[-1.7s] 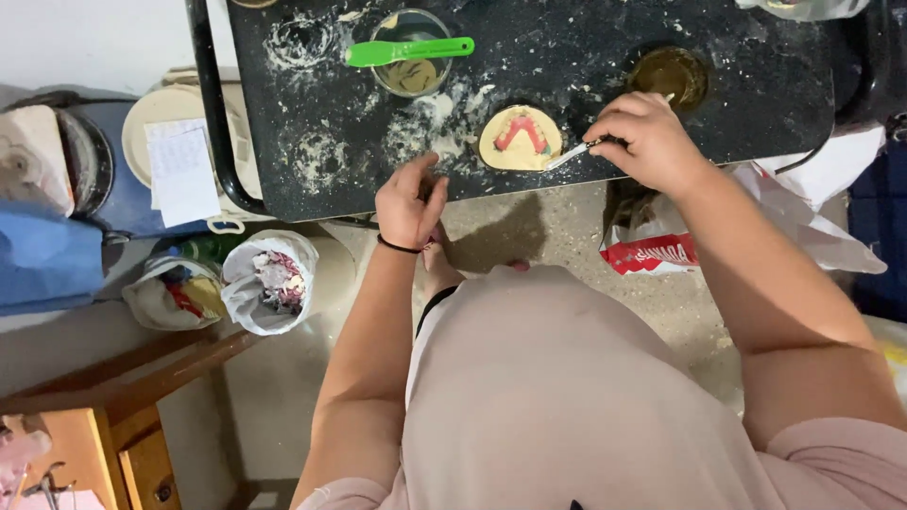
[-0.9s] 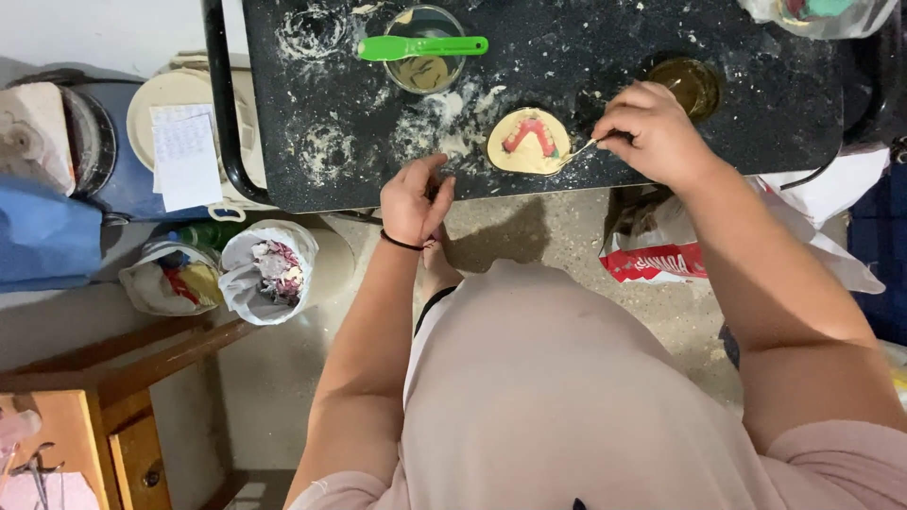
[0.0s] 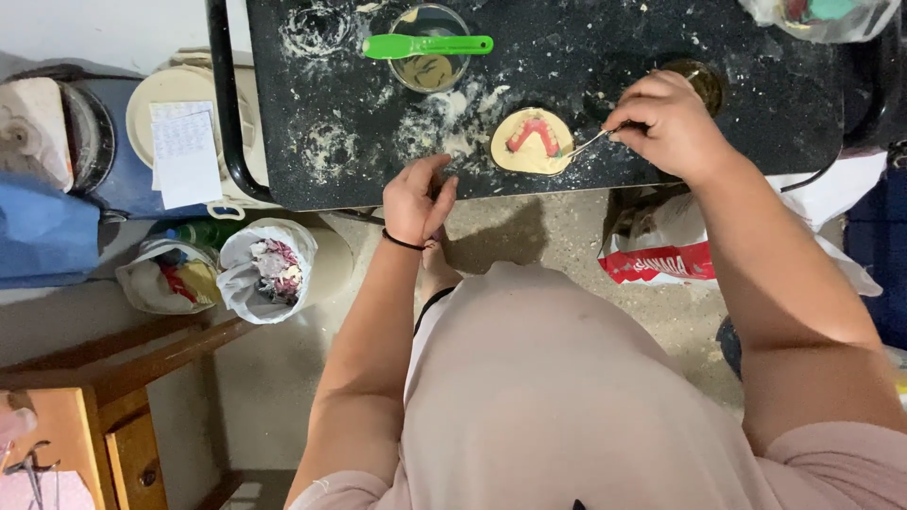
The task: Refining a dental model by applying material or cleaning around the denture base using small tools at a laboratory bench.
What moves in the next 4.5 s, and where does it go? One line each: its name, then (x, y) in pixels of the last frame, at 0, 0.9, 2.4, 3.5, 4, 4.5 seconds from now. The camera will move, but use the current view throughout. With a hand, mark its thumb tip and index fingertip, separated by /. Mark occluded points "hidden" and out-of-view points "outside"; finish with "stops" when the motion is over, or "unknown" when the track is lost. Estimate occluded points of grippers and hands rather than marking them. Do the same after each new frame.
small metal dental spatula: (609, 130) (621, 122) (620, 121) (617, 117) (542, 79) (488, 82)
left hand: (452, 179)/(447, 158) (451, 180)/(447, 159) (450, 179)/(446, 158) (450, 179)/(446, 158) (437, 112)/(405, 62) (465, 82)/outside
right hand: (611, 133)/(606, 126) (612, 128)/(612, 121) (612, 126)/(608, 119) (612, 122)/(607, 110) (536, 93)/(529, 70) (521, 137)/(502, 90)

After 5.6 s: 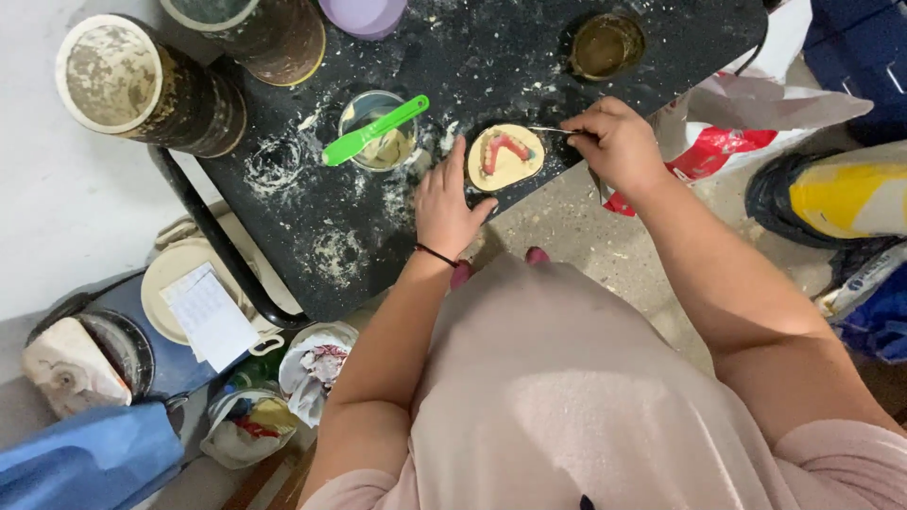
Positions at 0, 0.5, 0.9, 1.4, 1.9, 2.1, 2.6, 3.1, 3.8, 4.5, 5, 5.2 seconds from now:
small metal dental spatula: (570, 132) (580, 159) (575, 156) (577, 157) (577, 152) (576, 157) (576, 158) (573, 158) (557, 173) (536, 188) (550, 178) (551, 178)
left hand: (493, 199)/(458, 135) (504, 200)/(466, 141) (484, 225)/(458, 183) (476, 226)/(459, 192) (476, 226)/(460, 193) (476, 226)/(461, 193) (476, 226)/(460, 194) (475, 226)/(461, 194) (475, 227)/(462, 196) stops
right hand: (573, 139)/(569, 126) (585, 158)/(577, 154) (581, 159)/(573, 152) (585, 160)/(574, 151) (582, 155)/(576, 148) (580, 160)/(572, 154) (580, 158)/(575, 154) (581, 162)/(574, 153) (562, 182)/(559, 169) (541, 201)/(538, 184) (557, 191)/(555, 177) (558, 190)/(555, 176)

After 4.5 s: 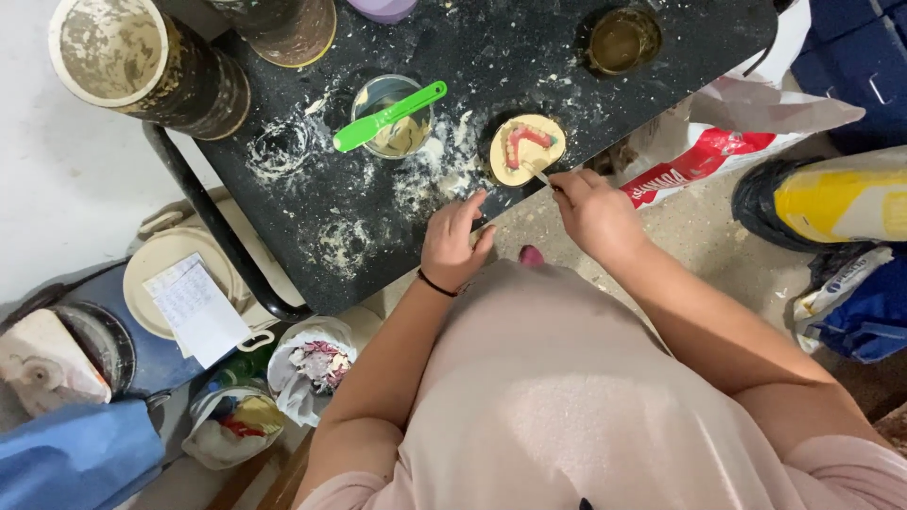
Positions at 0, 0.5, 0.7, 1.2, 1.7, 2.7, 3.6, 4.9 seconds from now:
small metal dental spatula: (550, 183) (565, 174) (566, 174) (569, 167) (564, 161) (564, 171) (574, 172) (593, 166)
right hand: (555, 197)/(552, 179) (571, 186)/(570, 172) (573, 185)/(570, 172) (578, 174)/(577, 168) (585, 166)/(589, 181) (576, 192)/(575, 162) (581, 182)/(574, 170) (597, 177)/(590, 158)

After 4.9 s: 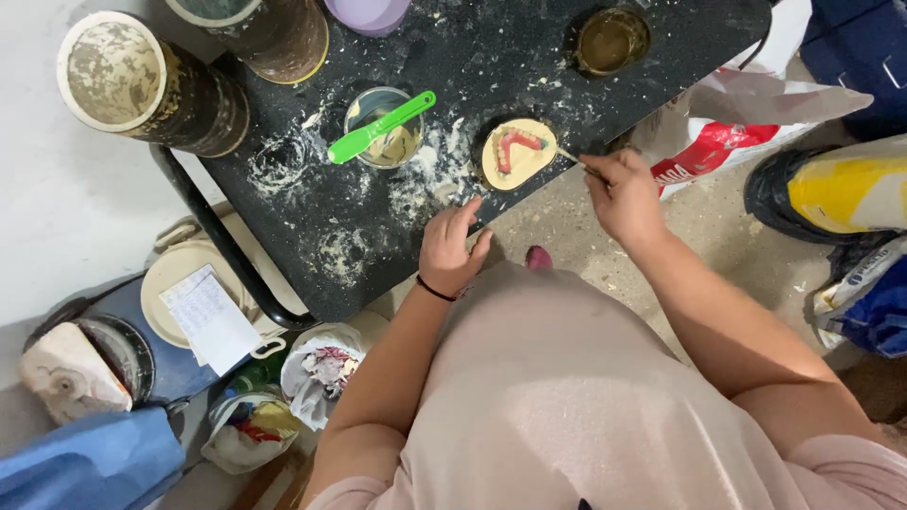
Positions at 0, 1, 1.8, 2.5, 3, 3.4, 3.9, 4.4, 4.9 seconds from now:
small metal dental spatula: (587, 167) (557, 189) (434, 144) (460, 134) (592, 163) (570, 128) (592, 156) (579, 115) (560, 175)
left hand: (486, 227)/(478, 197) (485, 229)/(479, 200) (425, 153)/(372, 72) (434, 147)/(371, 76) (529, 208)/(473, 103) (541, 256)/(472, 149) (521, 214)/(462, 122) (518, 218)/(457, 151) (523, 217)/(502, 167)
right hand: (591, 179)/(583, 159) (560, 197)/(552, 185) (480, 162)/(453, 151) (463, 136)/(469, 152) (595, 151)/(581, 167) (575, 103)/(559, 121) (600, 136)/(585, 150) (580, 99)/(569, 117) (547, 183)/(530, 153)

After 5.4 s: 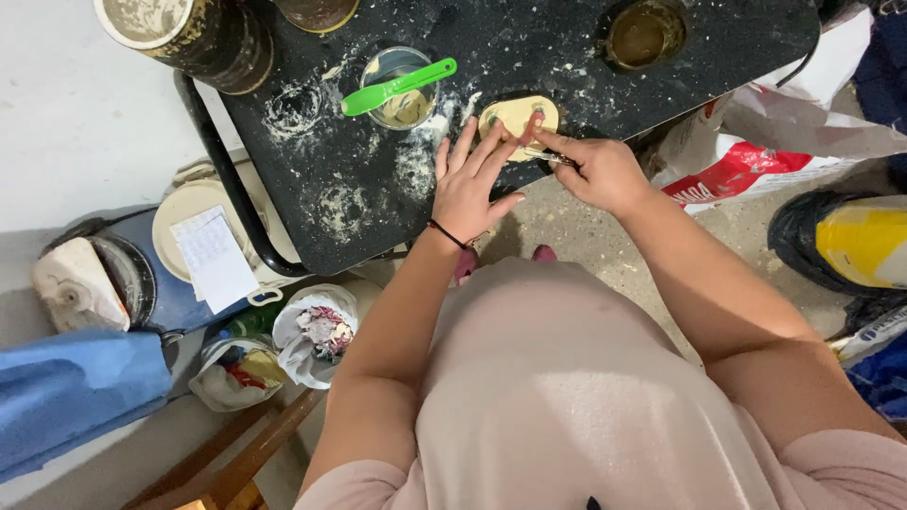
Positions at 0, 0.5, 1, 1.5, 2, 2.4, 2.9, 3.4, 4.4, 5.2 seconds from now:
small metal dental spatula: (564, 160) (524, 86) (488, 98) (454, 109) (575, 163) (565, 152) (570, 165) (564, 155) (563, 154) (585, 141)
left hand: (526, 194)/(515, 138) (490, 190)/(466, 136) (427, 124)/(383, 37) (438, 139)/(374, 51) (478, 208)/(469, 176) (478, 208)/(474, 187) (478, 208)/(475, 191) stops
right hand: (553, 165)/(536, 134) (533, 93)/(531, 87) (480, 91)/(463, 80) (458, 108)/(459, 103) (572, 167)/(572, 157) (562, 154)/(562, 148) (572, 169)/(572, 160) (563, 156)/(563, 152) (570, 154)/(570, 149) (587, 141)/(587, 134)

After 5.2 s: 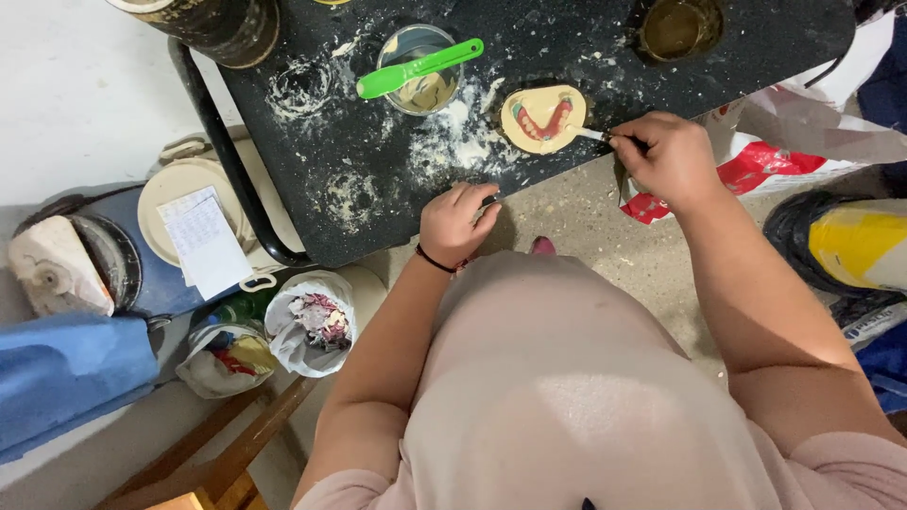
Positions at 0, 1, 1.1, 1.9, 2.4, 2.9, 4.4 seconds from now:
small metal dental spatula: (612, 137) (483, 98) (461, 97) (482, 87) (585, 177) (582, 163) (589, 135)
left hand: (494, 202)/(495, 190) (474, 112)/(418, 3) (460, 93)/outside (465, 91)/outside (507, 203)/(503, 154) (499, 214)/(499, 192) (466, 164)/(462, 135)
right hand: (615, 138)/(615, 130) (494, 101)/(488, 96) (486, 103)/(470, 93) (517, 86)/(512, 103) (586, 188)/(581, 170) (584, 171)/(582, 158) (591, 145)/(585, 126)

